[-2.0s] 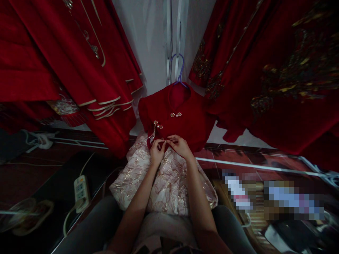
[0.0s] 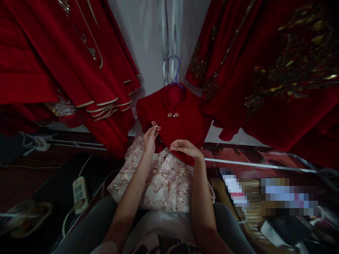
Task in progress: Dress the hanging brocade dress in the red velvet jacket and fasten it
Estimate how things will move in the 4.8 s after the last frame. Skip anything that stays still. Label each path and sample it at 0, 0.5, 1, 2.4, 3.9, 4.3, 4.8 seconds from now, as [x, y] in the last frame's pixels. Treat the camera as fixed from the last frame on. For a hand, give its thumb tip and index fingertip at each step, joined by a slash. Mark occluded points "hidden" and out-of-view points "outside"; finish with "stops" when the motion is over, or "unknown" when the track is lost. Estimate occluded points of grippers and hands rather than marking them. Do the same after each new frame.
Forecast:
red velvet jacket: [174, 121] [174, 122] [175, 123] [173, 113] [144, 126] stops
pink-gold brocade dress: [163, 180] [163, 180] [163, 180] [163, 180] [164, 163] [161, 170] [162, 169]
left hand: [156, 127]/[156, 126] [156, 127]/[156, 126] [167, 121]/[165, 122] [152, 110]/[150, 91] [142, 103]/[145, 104] [156, 118]/[156, 122] [174, 124]/[174, 127]
right hand: [173, 149]/[171, 146] [172, 149]/[170, 146] [178, 153]/[175, 150] [167, 109]/[182, 108] [217, 98]/[216, 100] [205, 123]/[205, 124] [226, 108]/[224, 108]

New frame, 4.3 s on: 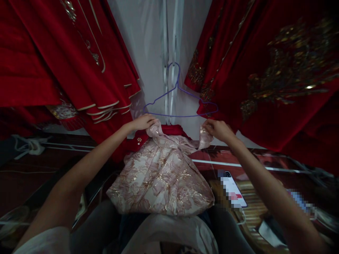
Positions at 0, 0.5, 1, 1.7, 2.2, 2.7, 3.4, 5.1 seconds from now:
red velvet jacket: [171, 131] [171, 131] [171, 131] [171, 131] [171, 131] [171, 131] [144, 131] [158, 112]
pink-gold brocade dress: [164, 171] [164, 170] [164, 171] [164, 169] [166, 163] [165, 164] [166, 165] [162, 167]
left hand: [157, 122]/[156, 125] [174, 127]/[174, 129] [174, 127]/[174, 129] [178, 128]/[178, 131] [143, 113]/[143, 115] [140, 116]/[142, 117] [146, 137]/[143, 125] unknown
right hand: [204, 126]/[204, 127] [224, 112]/[221, 112] [226, 112]/[226, 111] [213, 103]/[212, 104] [207, 100]/[206, 103] [207, 99]/[206, 102] [205, 101]/[205, 104] [174, 115]/[172, 118]

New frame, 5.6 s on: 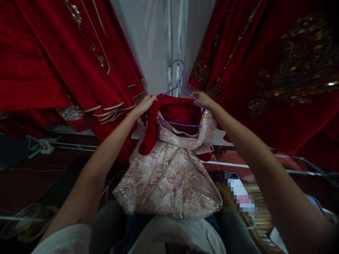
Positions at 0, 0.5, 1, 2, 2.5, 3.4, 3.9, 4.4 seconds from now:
red velvet jacket: [175, 113] [181, 113] [177, 115] [177, 119] [177, 119] [177, 122] stops
left hand: [155, 97]/[155, 101] [159, 103]/[160, 105] [169, 120]/[169, 117] [172, 127]/[173, 125] [176, 127]/[177, 126] [176, 138]/[177, 128] [177, 139]/[177, 140] [164, 136]/[165, 134]
right hand: [187, 105]/[189, 102] [240, 103]/[234, 99] [186, 113]/[190, 114] [177, 124]/[177, 121] [178, 124]/[177, 120] [186, 138]/[186, 135] [184, 137]/[188, 132] [168, 136]/[172, 135]

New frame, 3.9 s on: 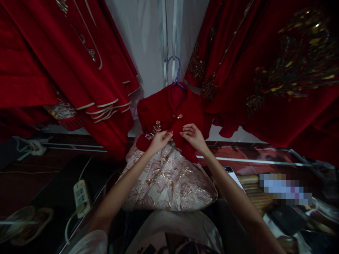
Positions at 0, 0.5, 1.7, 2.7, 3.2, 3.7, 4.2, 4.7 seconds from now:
left hand: [174, 135]/[173, 136] [161, 133]/[162, 131] [159, 128]/[159, 125] [154, 139]/[148, 131] [153, 140]/[151, 137] [155, 143]/[149, 140] [154, 142]/[152, 140] [165, 145]/[164, 143]
right hand: [181, 133]/[185, 128] [164, 133]/[168, 131] [165, 123]/[165, 123] [173, 145]/[175, 143] [175, 142]/[177, 142] [180, 147]/[180, 147] [183, 137]/[184, 137] [170, 143]/[170, 141]

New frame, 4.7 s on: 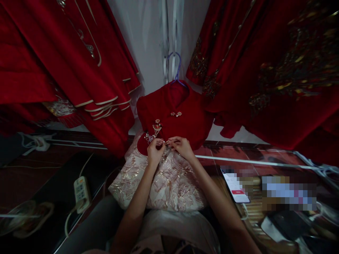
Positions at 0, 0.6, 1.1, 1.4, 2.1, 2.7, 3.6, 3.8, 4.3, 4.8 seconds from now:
left hand: [164, 144]/[163, 142] [165, 144]/[164, 142] [166, 146]/[164, 144] [164, 147]/[163, 144] [166, 145]/[165, 144] [165, 142]/[164, 141] [160, 126]/[159, 126] [163, 122]/[165, 125] [182, 117]/[179, 116] [181, 116]/[181, 115]
right hand: [170, 141]/[169, 140] [168, 142]/[168, 140] [169, 143]/[168, 142] [169, 144]/[169, 140] [172, 143]/[171, 140] [170, 146]/[171, 144] [175, 148]/[175, 146] [178, 150]/[177, 148] [190, 157]/[188, 154] [187, 147]/[184, 145]

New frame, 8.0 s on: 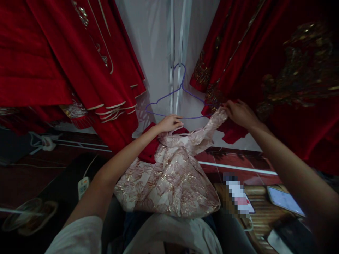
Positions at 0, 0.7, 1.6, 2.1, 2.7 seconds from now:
left hand: [183, 125]/[183, 126] [182, 124]/[183, 126] [184, 121]/[185, 123] [145, 116]/[144, 119] [150, 107]/[150, 110]
right hand: [225, 110]/[225, 109] [233, 109]/[234, 108] [213, 100]/[212, 99] [212, 99]/[212, 101] [211, 99]/[212, 103]

